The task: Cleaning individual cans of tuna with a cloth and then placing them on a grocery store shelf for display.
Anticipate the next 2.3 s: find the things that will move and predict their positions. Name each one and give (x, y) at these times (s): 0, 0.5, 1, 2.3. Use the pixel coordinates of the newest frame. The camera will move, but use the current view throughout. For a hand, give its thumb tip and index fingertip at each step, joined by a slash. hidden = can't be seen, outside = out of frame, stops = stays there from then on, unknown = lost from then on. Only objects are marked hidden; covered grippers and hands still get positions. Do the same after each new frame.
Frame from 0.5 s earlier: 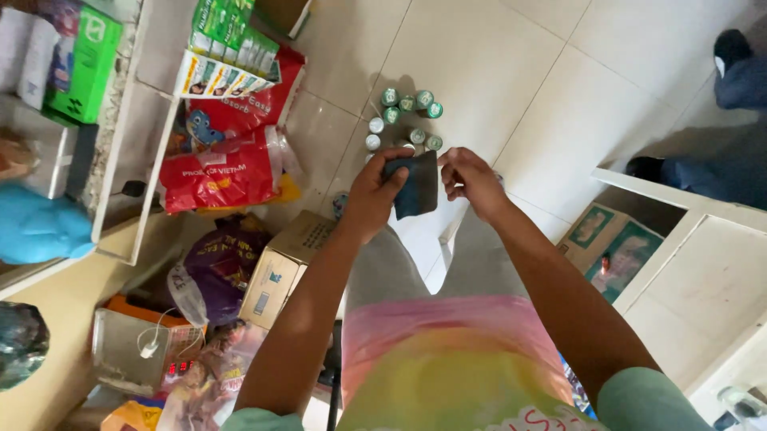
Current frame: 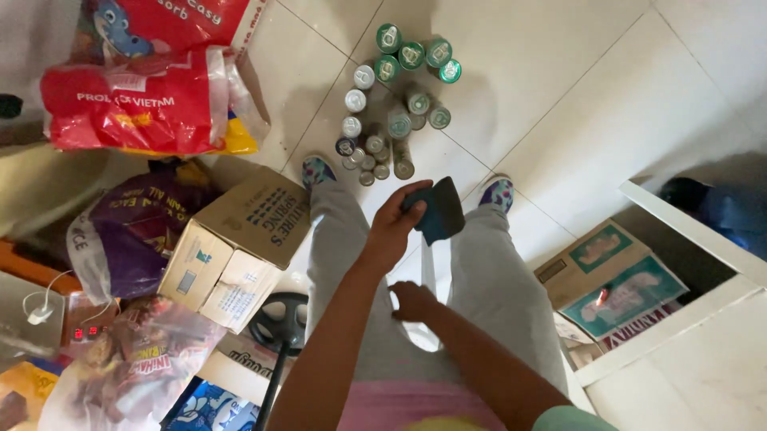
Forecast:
dark blue cleaning cloth: (437, 210) (438, 200) (430, 199) (434, 192)
left hand: (423, 206)/(429, 187) (416, 188)/(428, 177) (411, 191)/(415, 176) (410, 203)/(395, 169)
right hand: (398, 316)/(391, 288) (417, 329)/(418, 305) (456, 186)/(432, 182) (435, 195)/(444, 186)

